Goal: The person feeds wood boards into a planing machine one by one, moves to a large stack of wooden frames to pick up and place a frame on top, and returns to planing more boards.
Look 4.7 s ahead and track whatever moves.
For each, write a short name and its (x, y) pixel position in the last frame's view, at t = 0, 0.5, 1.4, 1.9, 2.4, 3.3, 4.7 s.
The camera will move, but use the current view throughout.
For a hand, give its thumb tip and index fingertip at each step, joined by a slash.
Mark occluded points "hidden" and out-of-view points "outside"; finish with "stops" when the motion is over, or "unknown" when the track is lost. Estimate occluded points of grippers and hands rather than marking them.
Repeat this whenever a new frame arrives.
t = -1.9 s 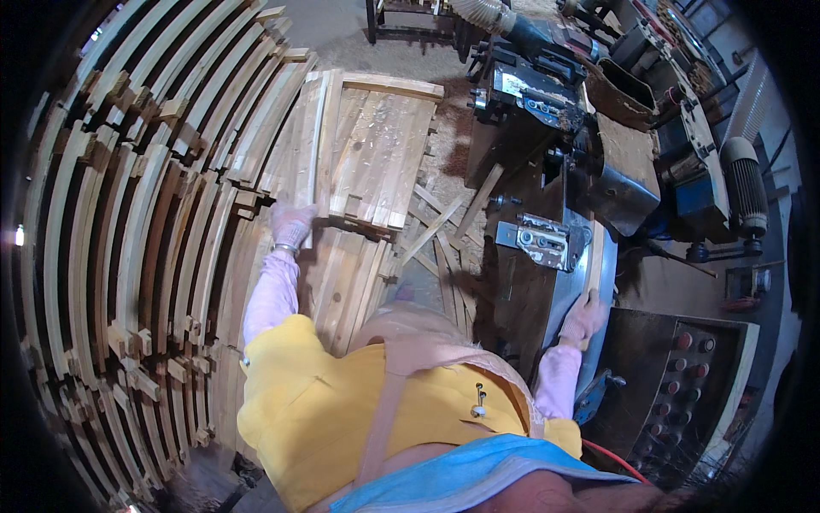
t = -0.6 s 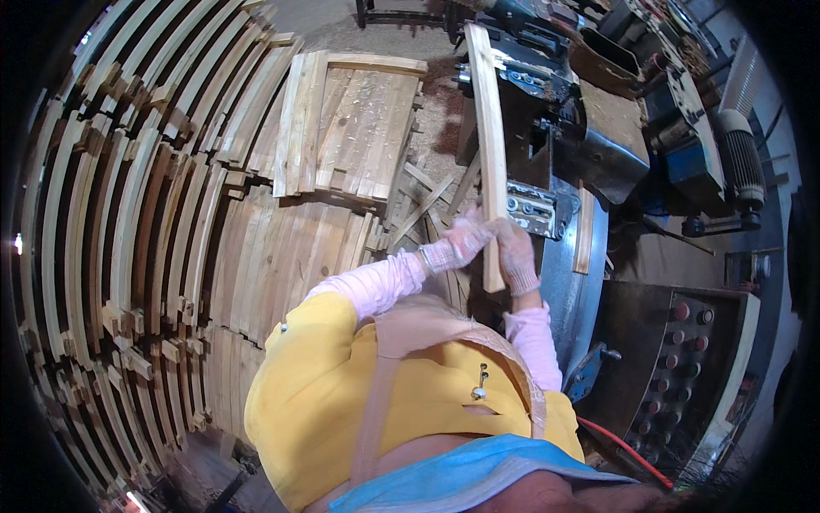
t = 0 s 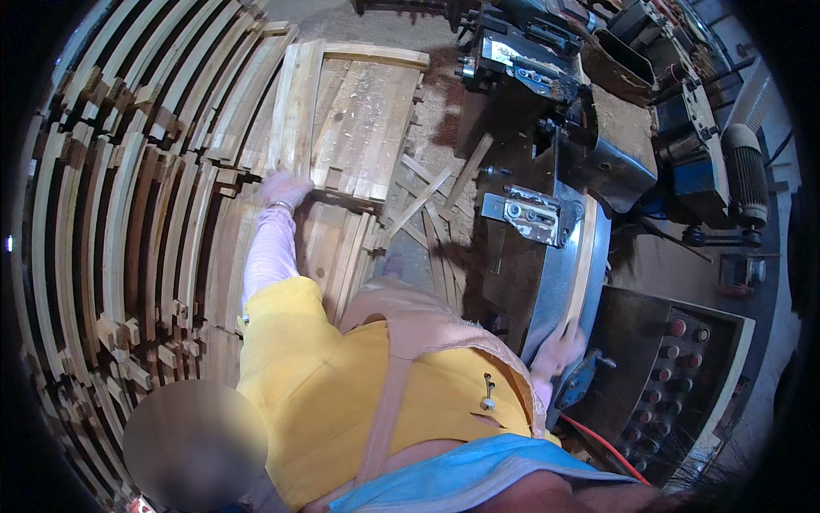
curved wooden board: (583, 267) (585, 229) hidden hidden hidden hidden hidden
curved wooden board: (307, 113) (484, 144) (584, 244) hidden hidden hidden hidden
curved wooden board: (293, 110) (293, 110) (352, 176) (519, 195) (586, 231) hidden hidden
curved wooden board: (281, 110) (281, 110) (339, 174) (366, 186) (445, 160) (582, 247) hidden
curved wooden board: (375, 51) (375, 51) (375, 51) (375, 51) (375, 51) (354, 56) (289, 223)
curved wooden board: hidden hidden hidden hidden hidden (348, 68) (286, 224)
left hand: (305, 184)/(285, 171) (450, 258)/(452, 236) (354, 240)/(379, 232) (410, 259)/(413, 257) (457, 258)/(460, 253) (392, 85)/(396, 73) (310, 299)/(305, 298)
right hand: (564, 323)/(574, 320) (466, 209)/(465, 196) (503, 205)/(511, 191) (514, 285)/(532, 260) (575, 253)/(579, 250) (568, 314)/(578, 315) (472, 275)/(473, 261)

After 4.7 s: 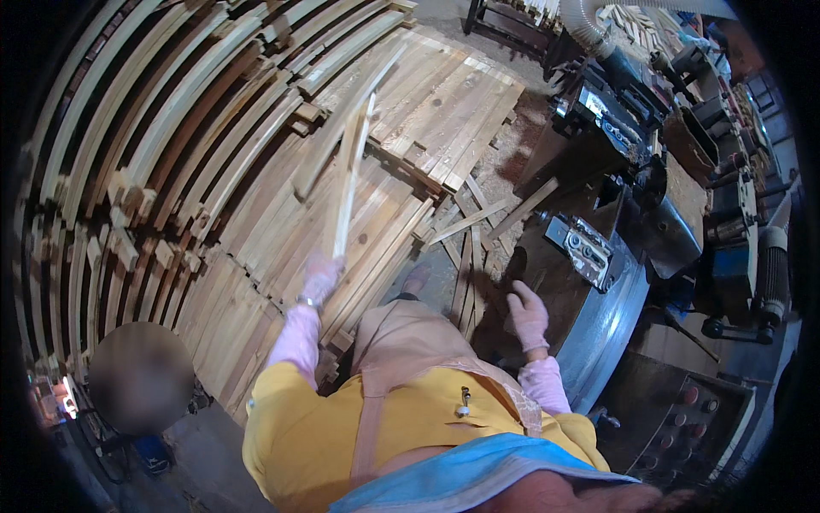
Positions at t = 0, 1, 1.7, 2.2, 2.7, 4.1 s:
curved wooden board: (356, 176) (579, 357) hidden hidden hidden hidden
curved wooden board: (348, 180) (573, 396) (596, 349) hidden hidden hidden
curved wooden board: (355, 113) (370, 174) (386, 138) (610, 328) (634, 306) hidden
curved wooden board: (336, 131) (315, 151) (315, 151) (332, 130) (587, 220) (605, 347)
left hand: (340, 262)/(334, 260) (473, 346)/(474, 329) (367, 186)/(345, 169) (337, 189)/(324, 185) (573, 268)/(574, 263) (242, 169)/(259, 169)
right hand: (511, 297)/(515, 284) (504, 452)/(520, 456) (544, 409)/(565, 409) (569, 392)/(589, 396) (533, 320)/(566, 295) (549, 411)/(568, 415)

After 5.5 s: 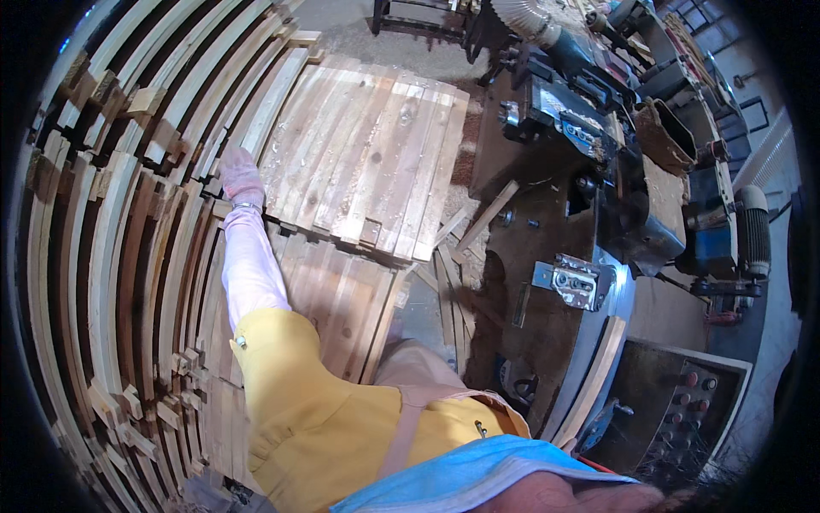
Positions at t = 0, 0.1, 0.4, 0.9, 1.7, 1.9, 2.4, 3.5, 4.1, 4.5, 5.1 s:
curved wooden board: (591, 378) (589, 382) (610, 316) (610, 316) hidden hidden hidden hidden hidden hidden hidden
curved wooden board: (601, 382) (600, 386) (645, 310) (659, 331) (594, 362) (608, 322) (624, 291) hidden hidden hidden hidden
curved wooden board: (272, 105) (279, 103) (299, 98) (293, 99) (332, 135) (357, 172) (580, 311) (611, 267) hidden hidden hidden
curved wooden board: (260, 103) (271, 100) (296, 97) (293, 97) (334, 142) (361, 191) (602, 335) (582, 390) (623, 321) hidden hidden
curved wooden board: hidden hidden hidden hidden (469, 209) (469, 209) (469, 209) (450, 178) (599, 232) (587, 372) (615, 292)
curved wooden board: hidden hidden hidden hidden (458, 211) (458, 211) (458, 211) (450, 181) (628, 280) (605, 382) (657, 293)
left hand: (241, 159)/(237, 148) (249, 160)/(245, 151) (278, 144)/(268, 140) (282, 137)/(270, 134) (329, 204)/(311, 191) (384, 262)/(366, 245) (526, 421)/(552, 395) (411, 249)/(399, 221) (546, 340)/(549, 300) (535, 407)/(557, 381) (458, 269)/(444, 247)
right hand: (556, 441)/(580, 437) (555, 442)/(580, 438) (598, 375)/(618, 371) (595, 382)/(615, 378) (562, 427)/(573, 421) (586, 376)/(593, 371) (544, 411)/(569, 393) (538, 453)/(554, 445) (566, 344)/(592, 312) (539, 445)/(560, 435) (597, 341)/(615, 333)

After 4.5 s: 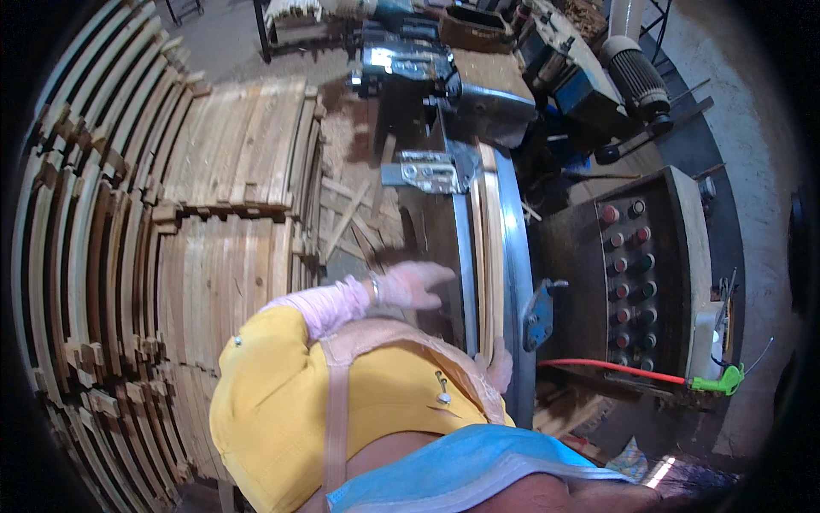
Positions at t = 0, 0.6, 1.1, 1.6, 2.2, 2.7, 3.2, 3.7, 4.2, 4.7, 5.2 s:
curved wooden board: (482, 254) (488, 178) hidden hidden hidden hidden hidden hidden hidden hidden hidden
curved wooden board: (493, 250) (513, 150) (492, 271) (509, 195) hidden hidden hidden hidden hidden hidden hidden
curved wooden board: (287, 141) (287, 141) (285, 138) (372, 106) (493, 223) hidden hidden hidden hidden hidden hidden
curved wooden board: (273, 141) (273, 141) (273, 133) (394, 110) (538, 239) (505, 194) (501, 210) (491, 174) hidden hidden hidden
curved wooden board: hidden hidden hidden hidden hidden hidden hidden (443, 139) (488, 181) (488, 181) hidden
curved wooden board: hidden hidden hidden hidden hidden hidden hidden (454, 140) (509, 207) (504, 196) (490, 201)
left hand: (436, 303)/(452, 273) (329, 202)/(315, 189) (288, 182)/(276, 172) (383, 183)/(384, 171) (367, 243)/(369, 237) (289, 160)/(275, 143) (290, 149)/(284, 146) (457, 240)/(455, 223) (403, 268)/(396, 251) (307, 176)/(286, 155) (280, 179)/(268, 179)
right hand: (479, 358)/(498, 340) (491, 229)/(509, 217) (484, 351)/(506, 340) (423, 211)/(441, 182) (491, 318)/(512, 305) (478, 281)/(501, 267) (489, 277)/(503, 268) (441, 253)/(463, 228) (494, 302)/(509, 290) (488, 291)/(506, 278) (495, 275)/(504, 265)

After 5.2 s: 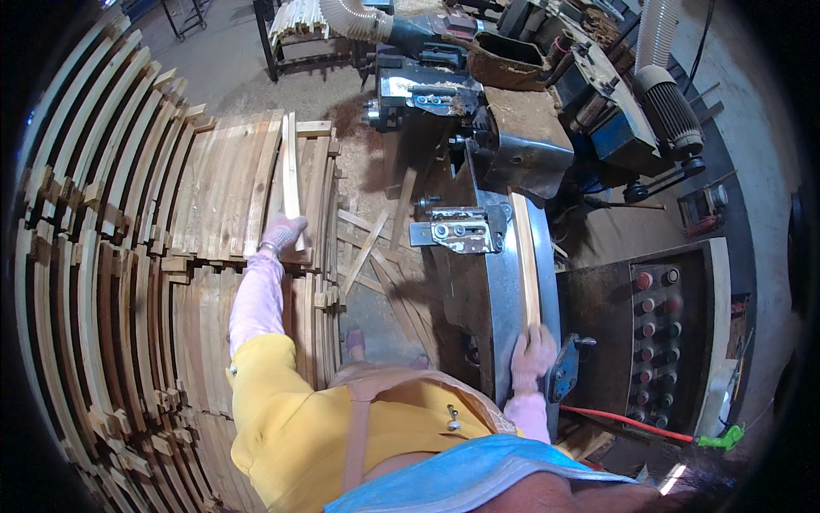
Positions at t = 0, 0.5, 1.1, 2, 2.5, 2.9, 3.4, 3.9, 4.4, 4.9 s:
curved wooden board: (527, 263) (527, 233) hidden hidden hidden hidden hidden hidden hidden hidden
curved wooden board: (293, 177) (476, 218) (524, 249) hidden hidden hidden hidden hidden hidden hidden
curved wooden board: (286, 177) (495, 226) (554, 223) (530, 259) (529, 226) hidden hidden hidden hidden hidden
curved wooden board: (261, 183) (261, 183) (261, 183) (308, 185) (496, 271) (526, 250) (526, 250) hidden hidden hidden
curved wooden board: (246, 183) (246, 183) (246, 183) (301, 183) (517, 283) (554, 266) (548, 249) (529, 279) (535, 240) hidden
curved wooden board: hidden hidden hidden (258, 185) (258, 185) (258, 185) (257, 177) (291, 183) (485, 217) (524, 286)
curved wooden board: hidden hidden hidden (243, 185) (243, 185) (243, 185) (245, 176) (282, 180) (513, 235) (573, 284)
left hand: (304, 224)/(290, 222) (479, 349)/(493, 314) (422, 329)/(418, 305) (307, 218)/(312, 219) (470, 367)/(483, 328) (421, 333)/(420, 305) (278, 211)/(270, 198) (293, 214)/(292, 215) (493, 340)/(494, 299) (433, 334)/(427, 310)
right hand: (525, 335)/(535, 327) (467, 320)/(493, 292) (530, 295)/(549, 281) (528, 309)/(541, 297) (497, 367)/(516, 347) (528, 353)/(546, 339) (521, 339)/(544, 326) (520, 354)/(541, 347) (483, 334)/(505, 312) (532, 364)/(551, 356)

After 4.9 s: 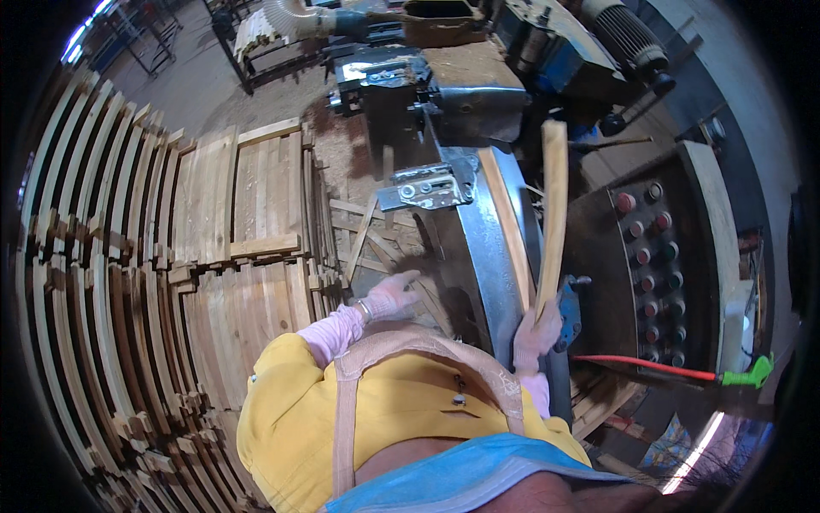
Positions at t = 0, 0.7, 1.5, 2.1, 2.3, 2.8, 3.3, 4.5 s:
curved wooden board: (553, 218) (521, 280) (493, 175) hidden hidden hidden hidden hidden
curved wooden board: (223, 195) (221, 186) (380, 141) (472, 184) (472, 184) (472, 184) hidden hidden
curved wooden board: (210, 198) (210, 188) (395, 138) (533, 180) (497, 126) (519, 273) (487, 187) hidden
curved wooden board: hidden hidden (214, 195) (214, 195) (214, 195) (214, 194) (270, 158) (495, 180)
curved wooden board: hidden hidden (200, 197) (200, 197) (200, 197) (201, 193) (246, 151) (496, 159)
left hand: (423, 295)/(416, 273) (235, 233)/(216, 213) (452, 263)/(449, 236) (409, 288)/(402, 268) (378, 239)/(372, 224) (228, 243)/(209, 223) (287, 207)/(292, 202) (311, 236)/(308, 216)
right hand: (533, 311)/(551, 299) (523, 370)/(540, 356) (435, 262)/(461, 224) (524, 280)/(549, 265) (514, 212)/(534, 196) (528, 365)/(548, 355) (485, 235)/(502, 222) (512, 256)/(530, 240)

